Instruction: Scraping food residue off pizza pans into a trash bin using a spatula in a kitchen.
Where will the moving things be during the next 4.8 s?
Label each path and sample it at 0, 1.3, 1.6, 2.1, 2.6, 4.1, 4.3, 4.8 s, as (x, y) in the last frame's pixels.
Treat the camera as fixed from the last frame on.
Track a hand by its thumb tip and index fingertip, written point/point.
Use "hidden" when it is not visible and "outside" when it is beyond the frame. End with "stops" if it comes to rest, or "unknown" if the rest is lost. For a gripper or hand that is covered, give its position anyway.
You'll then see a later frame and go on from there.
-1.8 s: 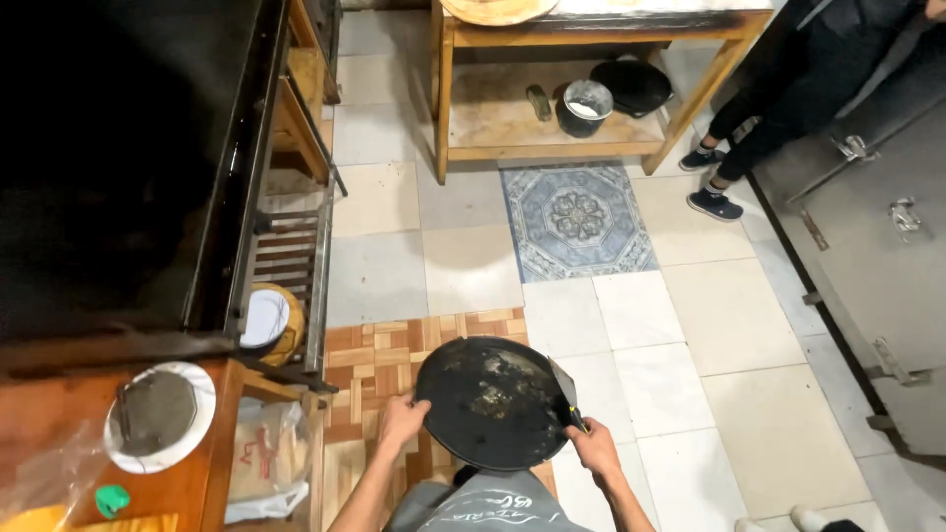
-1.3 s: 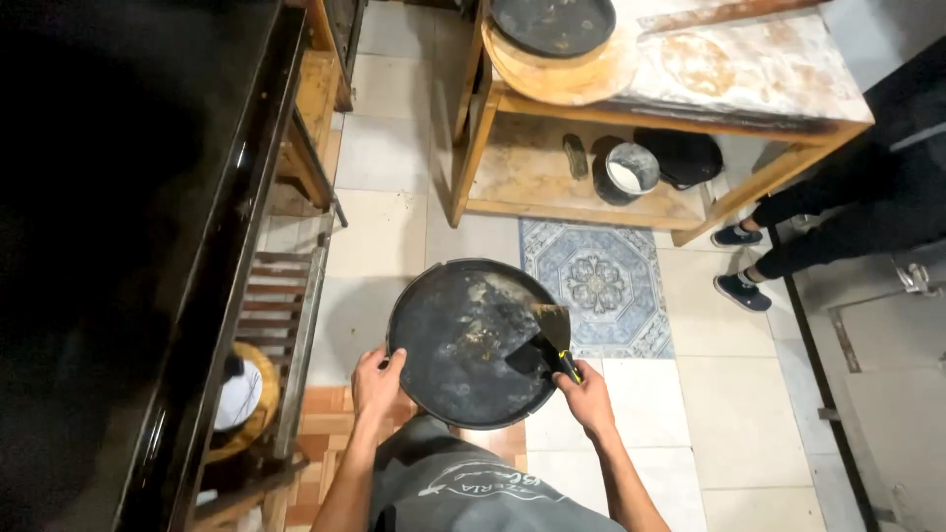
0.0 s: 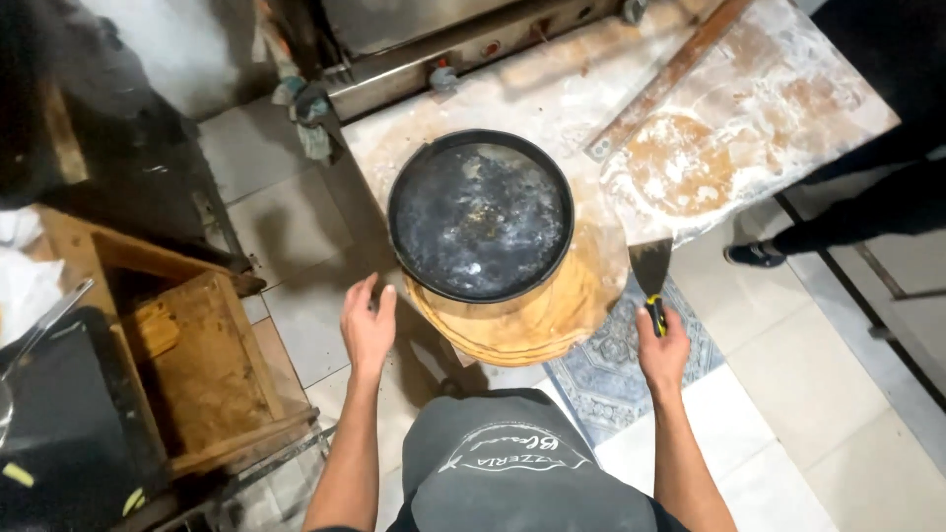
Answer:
metal spatula with black and yellow handle: (652, 281) (803, 500) (751, 475) (694, 475) (704, 464) (782, 467) (777, 475) (754, 488)
round black pizza pan: (667, 189) (667, 189) (667, 189) (667, 189) (679, 207) (803, 212) (811, 201) (821, 180)
left hand: (389, 289)/(373, 273) (783, 410)/(752, 404) (717, 307)/(706, 313) (624, 201)/(625, 214) (625, 215)/(631, 216) (703, 250)/(688, 246) (699, 241)/(681, 259) (683, 217)/(659, 228)
right hand: (638, 313)/(648, 304) (794, 516)/(781, 526) (751, 489)/(742, 501) (698, 482)/(693, 502) (711, 469)/(707, 487) (781, 490)/(777, 504) (773, 496)/(768, 511) (746, 507)/(737, 523)

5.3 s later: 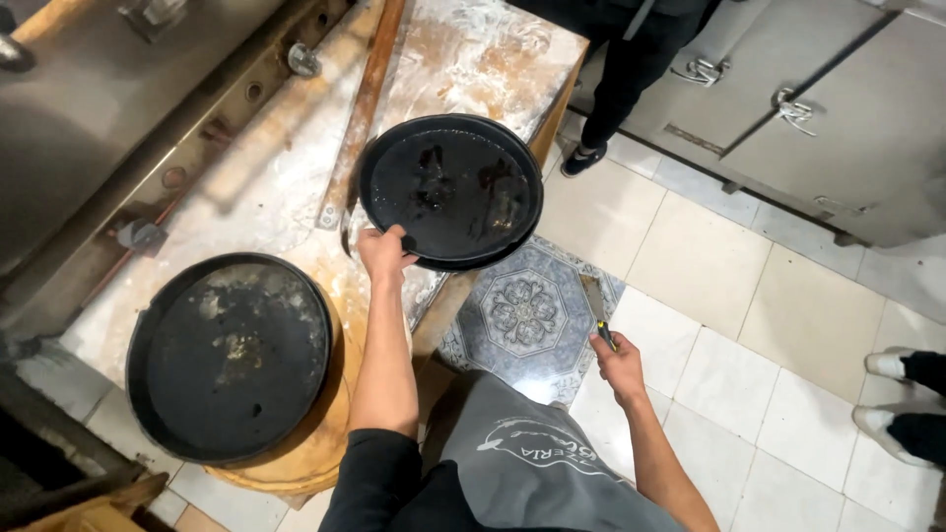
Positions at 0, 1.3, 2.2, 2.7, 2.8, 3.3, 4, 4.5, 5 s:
metal spatula with black and yellow handle: (596, 307) outside outside outside outside outside outside outside outside
round black pizza pan: (451, 188) outside outside outside outside outside outside outside outside
left hand: (401, 226)/(391, 229) outside outside outside outside outside outside outside outside
right hand: (594, 336)/(596, 345) outside outside outside outside outside outside outside outside

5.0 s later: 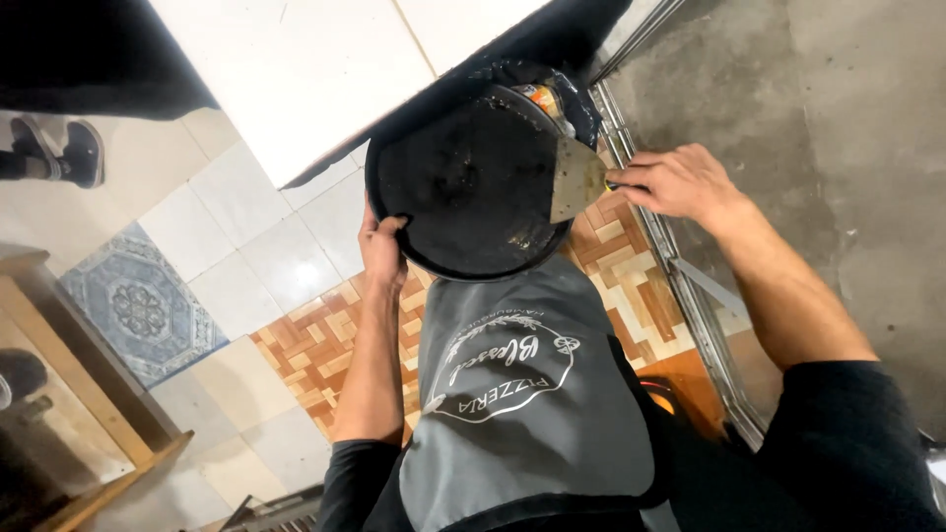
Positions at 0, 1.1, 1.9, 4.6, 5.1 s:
metal spatula with black and yellow handle: (579, 180) (502, 222) (560, 137) (142, 356) (94, 358)
round black pizza pan: (470, 183) (488, 174) (451, 167) outside outside
left hand: (402, 220)/(376, 179) (416, 189)/(413, 171) (437, 174)/(401, 150) outside outside
right hand: (622, 190)/(611, 172) (538, 232)/(531, 221) (591, 141)/(589, 141) (152, 354)/(165, 339) unknown

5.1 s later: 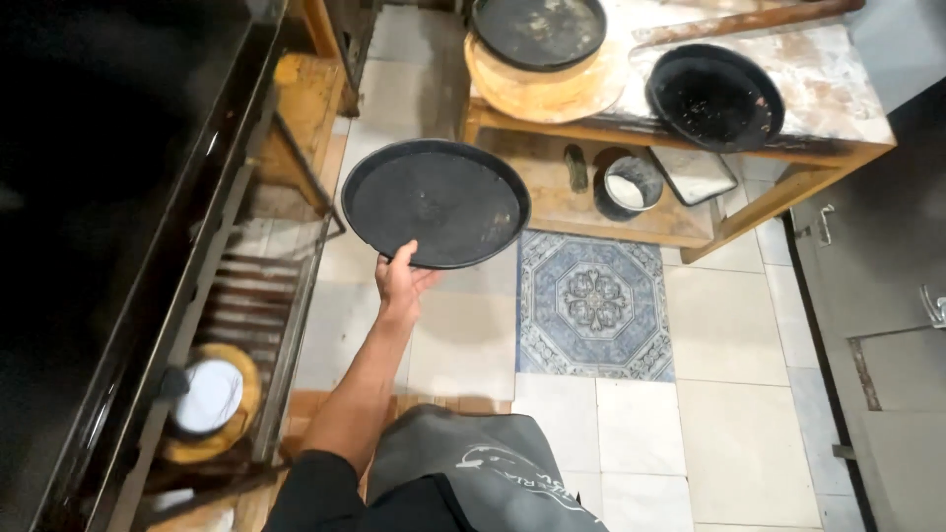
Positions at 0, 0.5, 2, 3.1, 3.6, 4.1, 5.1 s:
metal spatula with black and yellow handle: (643, 471) (654, 385) (647, 359) outside outside outside outside
round black pizza pan: (436, 202) (541, 16) outside hidden hidden hidden hidden
black pizza pan with dark greasy centre: (714, 98) (714, 98) (707, 229) outside outside outside outside
left hand: (412, 242)/(403, 235) (508, 41)/(511, 58) (665, 202)/(660, 211) outside outside outside outside

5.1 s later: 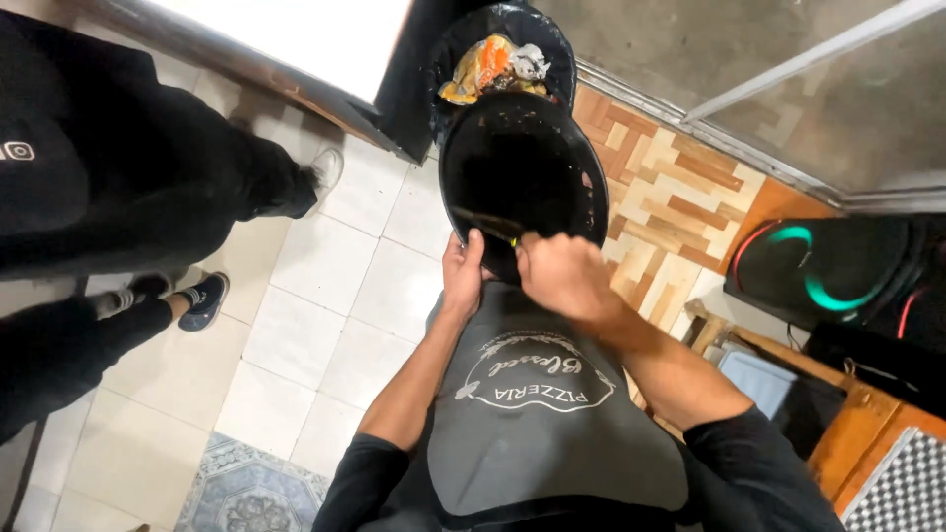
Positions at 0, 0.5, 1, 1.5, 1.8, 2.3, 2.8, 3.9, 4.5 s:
metal spatula with black and yellow handle: (494, 229) (561, 109) (575, 41) (558, 18) (558, 21) outside outside (489, 218) (402, 370)
black pizza pan with dark greasy centre: (523, 185) (492, 111) (495, 86) (503, 91) (508, 91) (494, 83) (499, 76) (500, 479) outside
left hand: (474, 231)/(481, 224) (475, 151)/(478, 149) (488, 106)/(485, 116) (502, 120)/(490, 131) (499, 124)/(489, 129) (492, 85)/(479, 90) (503, 69)/(484, 75) (528, 488)/(529, 491) outside
right hand: (523, 252)/(534, 255) (589, 127)/(599, 128) (611, 24)/(599, 25) (597, 1)/(585, 5) (594, 8)/(583, 10) outside outside (493, 213)/(515, 191) (388, 382)/(393, 361)

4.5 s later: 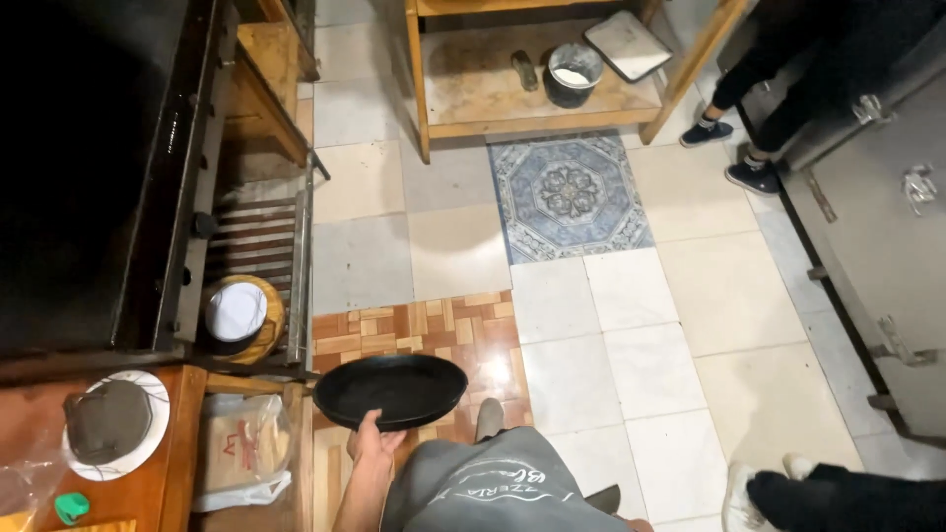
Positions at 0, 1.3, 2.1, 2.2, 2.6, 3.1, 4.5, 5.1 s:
metal spatula with black and yellow handle: (603, 501) (550, 182) (498, 173) (497, 182) (522, 192) outside outside outside
black pizza pan with dark greasy centre: (390, 392) outside outside outside outside stops
left hand: (378, 409)/(376, 410) outside outside outside outside outside outside outside
right hand: (607, 479)/(618, 507) (555, 177)/(555, 197) (497, 177)/(482, 190) (495, 186)/(478, 199) (527, 192)/(528, 203) outside unknown

